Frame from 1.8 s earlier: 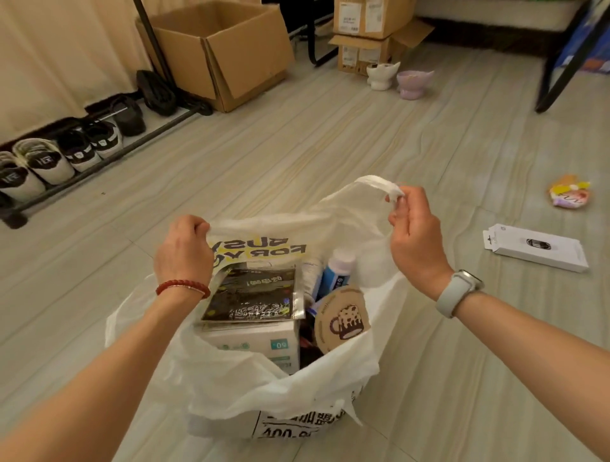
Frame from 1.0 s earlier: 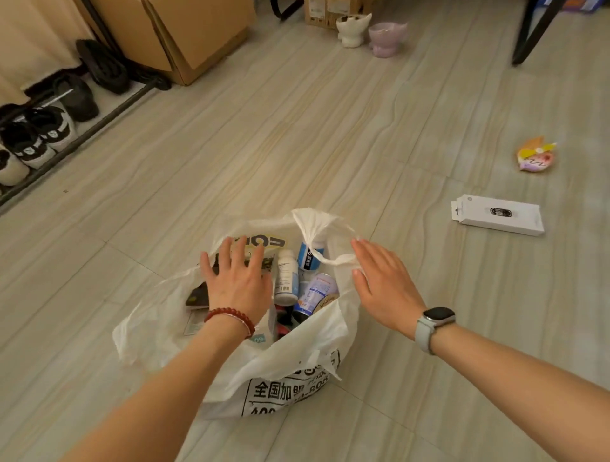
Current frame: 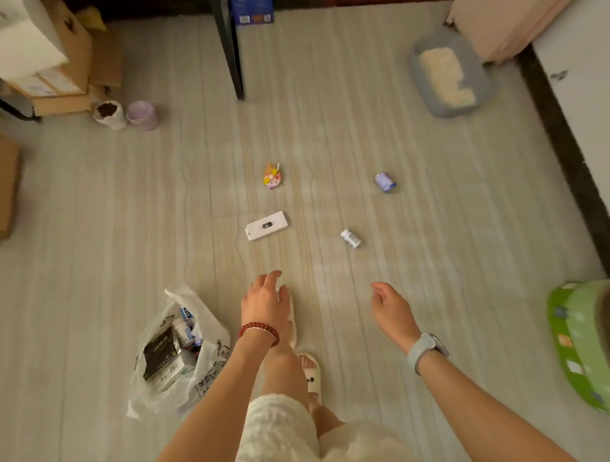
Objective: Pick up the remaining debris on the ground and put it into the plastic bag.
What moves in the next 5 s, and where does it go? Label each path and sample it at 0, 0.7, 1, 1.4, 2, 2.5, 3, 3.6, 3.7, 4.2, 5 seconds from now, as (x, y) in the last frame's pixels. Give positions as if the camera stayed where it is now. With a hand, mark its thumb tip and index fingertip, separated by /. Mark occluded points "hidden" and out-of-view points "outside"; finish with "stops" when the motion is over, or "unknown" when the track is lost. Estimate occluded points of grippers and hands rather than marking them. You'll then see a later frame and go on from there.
white plastic shopping bag: (178, 354) (178, 354) (178, 354) (178, 354) (178, 354) (178, 354) (178, 354) (193, 350) (189, 353) stops
flat white smart band box: (267, 226) (267, 226) (267, 224) (273, 224) (211, 232) (169, 385) (198, 356) (184, 331) (188, 322) (199, 323) (184, 336)
small white pill bottle: (351, 238) (351, 238) (347, 235) (328, 225) (249, 178) (160, 310) (170, 328) (169, 318) stops
left hand: (282, 287)/(279, 270) (277, 199)/(272, 192) (282, 225)/(271, 209) (290, 218)/(276, 209) (206, 199)/(187, 216) (132, 360)/(131, 381) (171, 347)/(165, 363) (170, 314)/(155, 324) (173, 311)/(161, 317) (191, 332)/(183, 329) (162, 344)/(155, 343)
right hand: (376, 293)/(371, 283) (343, 208)/(344, 204) (345, 239)/(351, 231) (322, 228)/(330, 222) (250, 190)/(248, 176) (162, 315)/(165, 307) (177, 324)/(176, 317) (161, 292)/(163, 294) (163, 293)/(161, 294) (164, 300)/(171, 300) (169, 303)/(174, 303)

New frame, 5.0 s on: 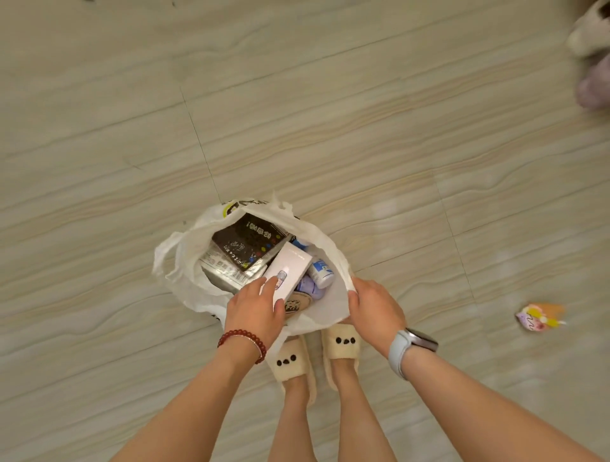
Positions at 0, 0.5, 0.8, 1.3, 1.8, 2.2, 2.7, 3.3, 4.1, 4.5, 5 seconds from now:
lavender drink can: outside outside outside outside outside (569, 461) (565, 400) outside hidden hidden (285, 252)
orange and pink toy fan: (539, 317) (539, 317) (539, 317) (539, 317) (539, 317) (539, 317) (537, 328) outside hidden hidden (257, 298)
left hand: (280, 294)/(275, 270) (480, 381)/(468, 315) outside outside (546, 388)/(556, 368) (553, 388)/(568, 370) (531, 337)/(544, 312) outside unknown
right hand: (354, 287)/(349, 283) (573, 423)/(558, 368) outside outside outside (559, 452)/outside (552, 392)/(562, 395) outside unknown

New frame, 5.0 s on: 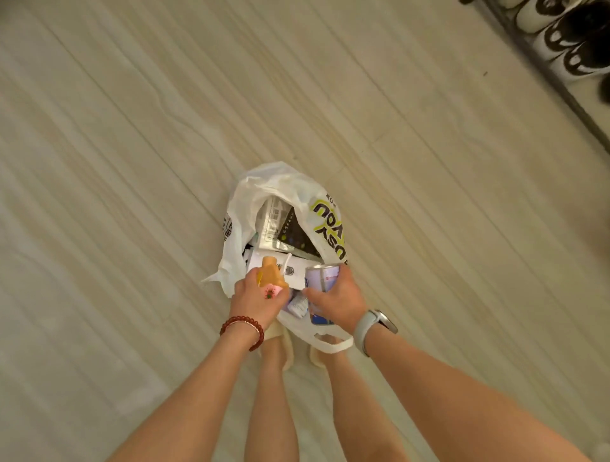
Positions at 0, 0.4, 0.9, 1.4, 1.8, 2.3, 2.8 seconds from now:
white plastic shopping bag: (284, 246) (284, 246) (287, 239) (293, 240) (305, 236) (289, 216) (286, 208)
flat white smart band box: (288, 271) (288, 271) (288, 271) (288, 271) (288, 271) (306, 252) (324, 230)
lavender drink can: (323, 291) (308, 252) (336, 248) (345, 249) (345, 249) (309, 175) hidden
orange and pink toy fan: (272, 278) (279, 261) (325, 275) (325, 275) (325, 275) (297, 221) (285, 179)
left hand: (292, 289)/(266, 271) (290, 275)/(270, 245) (287, 278)/(287, 254) (291, 229)/(310, 202) (310, 220)/(302, 219) (192, 190)/(198, 196) (213, 228)/(219, 219)
right hand: (301, 286)/(325, 276) (306, 257)/(320, 236) (345, 255)/(347, 239) (353, 293)/(364, 295) (355, 275)/(351, 285) (385, 210)/(378, 223) (347, 211)/(339, 199)

